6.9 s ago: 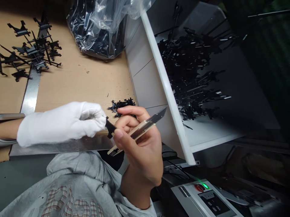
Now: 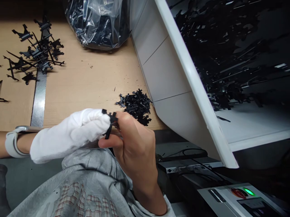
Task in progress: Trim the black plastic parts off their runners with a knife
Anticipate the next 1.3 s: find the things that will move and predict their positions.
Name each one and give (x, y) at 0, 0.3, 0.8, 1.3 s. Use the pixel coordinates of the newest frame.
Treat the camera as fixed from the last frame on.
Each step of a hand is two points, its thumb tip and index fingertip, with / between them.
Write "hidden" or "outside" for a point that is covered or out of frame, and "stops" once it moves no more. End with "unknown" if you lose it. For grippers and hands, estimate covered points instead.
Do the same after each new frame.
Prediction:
utility knife with cream handle: (118, 125) (116, 124) (124, 122) (128, 126)
left hand: (110, 122)/(104, 136) (110, 121)/(105, 134) (114, 124)/(102, 138) (113, 123)/(93, 128)
right hand: (93, 128)/(107, 130) (93, 126)/(108, 135) (99, 130)/(114, 123) (110, 123)/(111, 122)

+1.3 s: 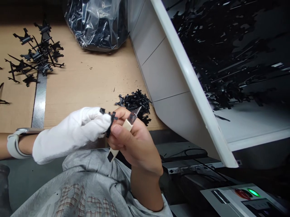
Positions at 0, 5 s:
utility knife with cream handle: (127, 127) (132, 140)
left hand: (112, 123)/(93, 129) (116, 121)/(112, 133)
right hand: (109, 123)/(110, 123) (105, 130)/(113, 114)

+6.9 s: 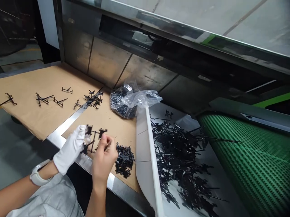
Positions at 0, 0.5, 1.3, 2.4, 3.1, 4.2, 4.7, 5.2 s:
utility knife with cream handle: (107, 147) (107, 141) (114, 141) (110, 137) (101, 126) (104, 139) (111, 142) (113, 132)
black plastic runner: (93, 141) (100, 135) (107, 134) (97, 128) (60, 100) (69, 102) stops
black plastic runner: hidden hidden hidden hidden (94, 95) (97, 93) (104, 86) (99, 117)
black plastic runner: hidden hidden hidden hidden (93, 99) (95, 98) (97, 100) (99, 133)
small black plastic part: (88, 130) (96, 122) (93, 128) (93, 128) (93, 128) (93, 128) (93, 128) hidden
right hand: (106, 132)/(101, 139) (109, 124)/(103, 135) (113, 125)/(110, 135) (108, 127)/(104, 133) (99, 127)/(95, 130) (103, 134)/(100, 133) (110, 126)/(105, 128) (110, 121)/(106, 127)

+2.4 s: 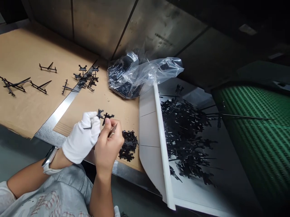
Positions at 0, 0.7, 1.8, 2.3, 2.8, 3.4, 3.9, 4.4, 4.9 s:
utility knife with cream handle: (112, 131) (99, 115) (105, 130) (113, 135) (115, 125) (110, 128) (107, 126) (112, 128) (107, 131)
black plastic runner: (94, 125) (37, 89) (48, 92) stops
black plastic runner: hidden (84, 75) (89, 71) (96, 59) (94, 109) (84, 113) (84, 113) (77, 118) (85, 118)
black plastic runner: hidden (84, 81) (88, 79) (88, 83) (97, 129) (90, 133) (89, 132) (96, 139) (92, 136)
left hand: (98, 120)/(95, 115) (50, 89)/(46, 81) (82, 67)/(79, 69) (82, 67)/(79, 61) (88, 123)/(79, 115) (88, 108)/(83, 107) (87, 103)/(79, 110) (84, 101)/(87, 112) (91, 107)/(89, 110)
right hand: (109, 119)/(104, 126) (96, 117)/(92, 120) (102, 125)/(99, 123) (111, 117)/(104, 118) (111, 111)/(106, 118) (101, 115)/(100, 114) (97, 114)/(96, 125) (101, 113)/(98, 124) (95, 116)/(95, 119)

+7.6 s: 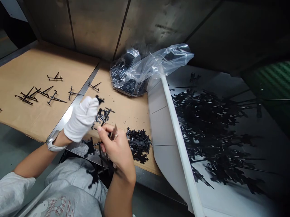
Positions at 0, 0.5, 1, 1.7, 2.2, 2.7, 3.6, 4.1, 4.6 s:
utility knife with cream handle: (113, 134) (120, 136) (122, 134) (121, 134) (122, 134) (121, 135) (111, 133) (115, 131) (111, 136)
black plastic runner: (107, 115) (107, 115) (107, 115) (107, 115) (107, 115) (107, 115) (49, 90) (47, 93) (47, 93)
black plastic runner: (101, 157) (105, 154) (107, 148) (106, 150) (106, 151) (106, 151) (97, 146) (97, 140) (98, 129)
left hand: (89, 94)/(88, 103) (102, 113)/(96, 119) (100, 115)/(101, 110) (101, 104)/(100, 95) (101, 108)/(98, 95) (100, 105)/(99, 94) (50, 79)/(44, 75) (89, 116)/(92, 123) (92, 111)/(94, 117)
right hand: (97, 126)/(103, 141) (102, 125)/(104, 137) (106, 121)/(106, 134) (107, 121)/(107, 134) (106, 122)/(106, 134) (105, 123)/(106, 135) (94, 128)/(96, 129) (98, 121)/(102, 128) (103, 121)/(102, 135)

